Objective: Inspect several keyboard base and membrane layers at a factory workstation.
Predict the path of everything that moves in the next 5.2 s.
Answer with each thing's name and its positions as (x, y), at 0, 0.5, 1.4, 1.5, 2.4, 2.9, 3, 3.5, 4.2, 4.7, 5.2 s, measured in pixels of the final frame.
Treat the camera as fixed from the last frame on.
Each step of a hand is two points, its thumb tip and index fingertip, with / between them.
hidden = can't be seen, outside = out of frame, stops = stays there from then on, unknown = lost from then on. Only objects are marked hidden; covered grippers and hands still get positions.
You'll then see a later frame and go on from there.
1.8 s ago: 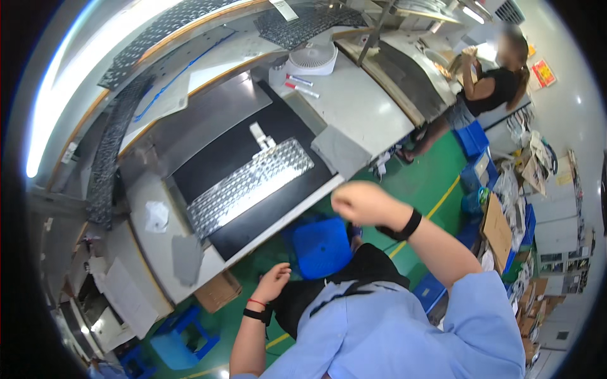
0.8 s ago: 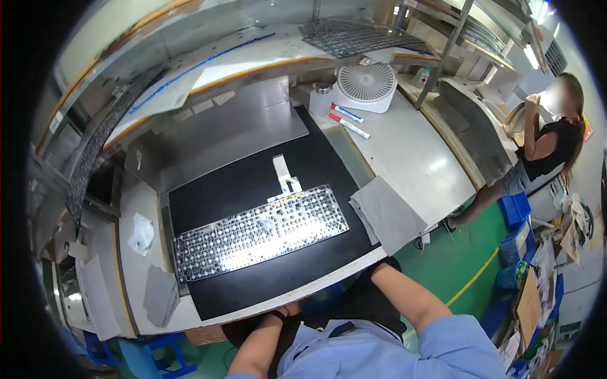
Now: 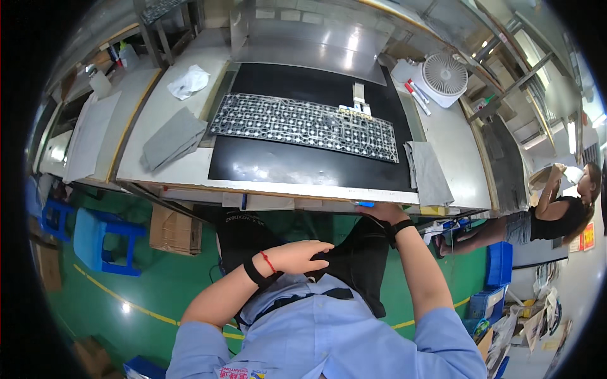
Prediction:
keyboard membrane sheet with ribbon cable: (305, 125) (305, 125) (309, 127) (303, 128) (307, 138) (310, 125) (315, 112) (316, 106) (317, 94) stops
left hand: (326, 266)/(331, 248) (303, 262)/(313, 233) (243, 107)/(226, 91) (241, 104)/(224, 93) (235, 52)/(245, 57) (233, 58)/(242, 63) (236, 60)/(245, 65) (244, 70)/(249, 74) (235, 63)/(241, 66) stops
right hand: (357, 211)/(359, 196) (361, 198)/(363, 181) (379, 171)/(378, 113) (377, 172)/(369, 115) (380, 127)/(379, 114) (388, 113)/(387, 107) (389, 112)/(389, 106) (390, 109)/(390, 103) (404, 97)/(400, 102) stops

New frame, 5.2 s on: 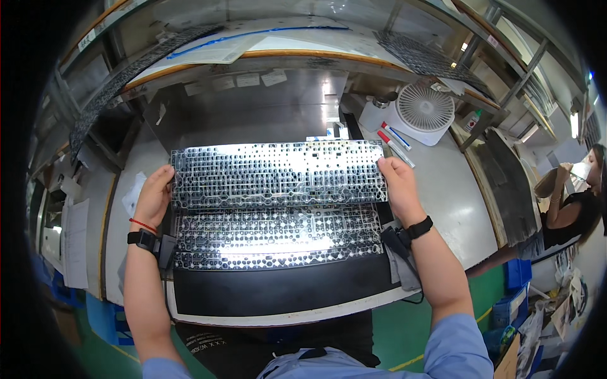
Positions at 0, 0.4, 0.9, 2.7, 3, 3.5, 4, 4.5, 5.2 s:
keyboard membrane sheet with ribbon cable: (279, 174) (278, 174) (278, 174) (257, 12) outside outside hidden hidden hidden
keyboard membrane sheet with ribbon cable: (279, 239) (279, 239) (279, 239) (279, 239) (279, 239) (282, 231) (283, 217) (276, 192) (280, 191)
left hand: (171, 169)/(179, 171) (171, 168)/(180, 170) (171, 168)/(179, 170) (96, 25)/(109, 17) unknown
right hand: (380, 159)/(377, 171) (380, 159)/(379, 173) (381, 160)/(381, 174) (390, 155)/(375, 169) (388, 155)/(373, 168) (349, 206)/(351, 184) (358, 187)/(354, 179) (366, 177)/(362, 171) (368, 173)/(365, 167)

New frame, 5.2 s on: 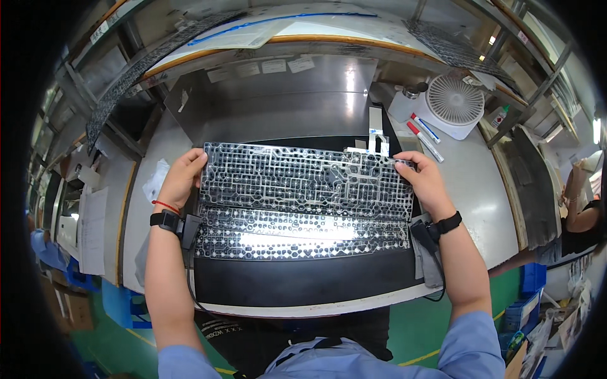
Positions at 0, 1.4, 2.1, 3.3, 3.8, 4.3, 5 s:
keyboard membrane sheet with ribbon cable: (307, 180) (301, 167) (305, 154) (282, 112) stops
keyboard membrane sheet with ribbon cable: (303, 236) (303, 236) (303, 236) (304, 193) (303, 179) (297, 171) (302, 162)
left hand: (204, 153)/(211, 158) (196, 148)/(205, 151) (198, 149)/(205, 147) (191, 147)/(202, 145) (206, 154)/(214, 158) (198, 152)/(205, 151) (196, 150)/(203, 152)
right hand: (397, 165)/(394, 158) (411, 151)/(406, 161) (412, 157)/(411, 149) (389, 180)/(388, 174) (394, 171)/(392, 166) (399, 162)/(394, 160) (406, 155)/(401, 163)

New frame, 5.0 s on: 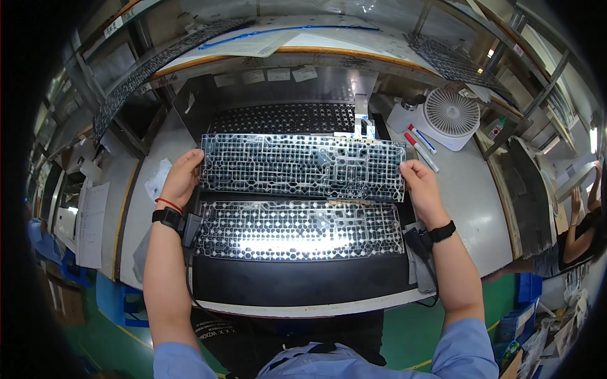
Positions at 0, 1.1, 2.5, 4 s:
keyboard membrane sheet with ribbon cable: (303, 168) (304, 163) (288, 118) (288, 118)
keyboard membrane sheet with ribbon cable: (299, 230) (299, 230) (295, 224) (338, 236)
left hand: (200, 152)/(207, 154) (203, 153)/(210, 149) (200, 150)/(211, 149) (283, 193)/(286, 180)
right hand: (402, 165)/(397, 172) (402, 169)/(403, 155) (383, 197)/(380, 193) (375, 225)/(370, 200)

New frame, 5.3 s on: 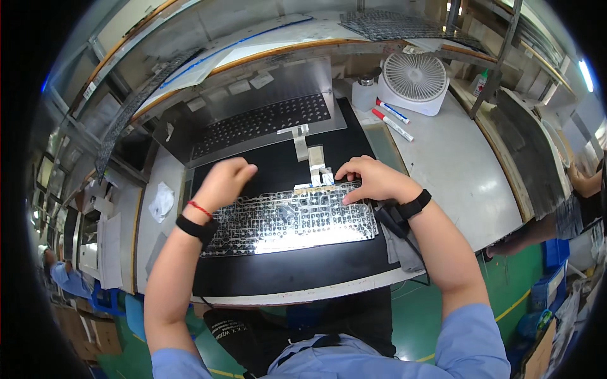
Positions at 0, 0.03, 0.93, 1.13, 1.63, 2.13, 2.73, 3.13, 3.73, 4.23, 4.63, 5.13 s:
left hand: (254, 169)/(245, 177) (261, 173)/(250, 181) (275, 154)/(267, 167) (259, 153)/(256, 169) (271, 204)/(275, 193) (278, 192)/(280, 186) (255, 166)/(251, 164) (173, 201)/(170, 201) (149, 369)/(153, 377) (173, 279)/(175, 277) (273, 193)/(276, 183) (276, 189)/(274, 185)

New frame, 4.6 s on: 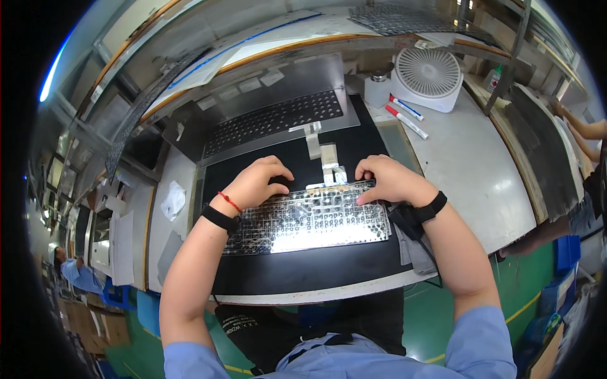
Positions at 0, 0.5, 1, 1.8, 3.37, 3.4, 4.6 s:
keyboard membrane sheet with ribbon cable: (300, 220) (305, 220) (299, 220) (291, 219) (282, 173) (280, 171) (283, 164)
left hand: (285, 192)/(288, 181) (288, 187)/(287, 183) (189, 194)/(184, 195) (147, 359)/(152, 358) (205, 169)/(210, 169) (203, 169)/(209, 170) (185, 166)/(197, 171)
right hand: (362, 203)/(362, 180) (360, 204)/(361, 179) (362, 204)/(362, 179) (377, 193)/(372, 173) (381, 138)/(376, 141) (381, 139)/(376, 142) (391, 127)/(385, 134)

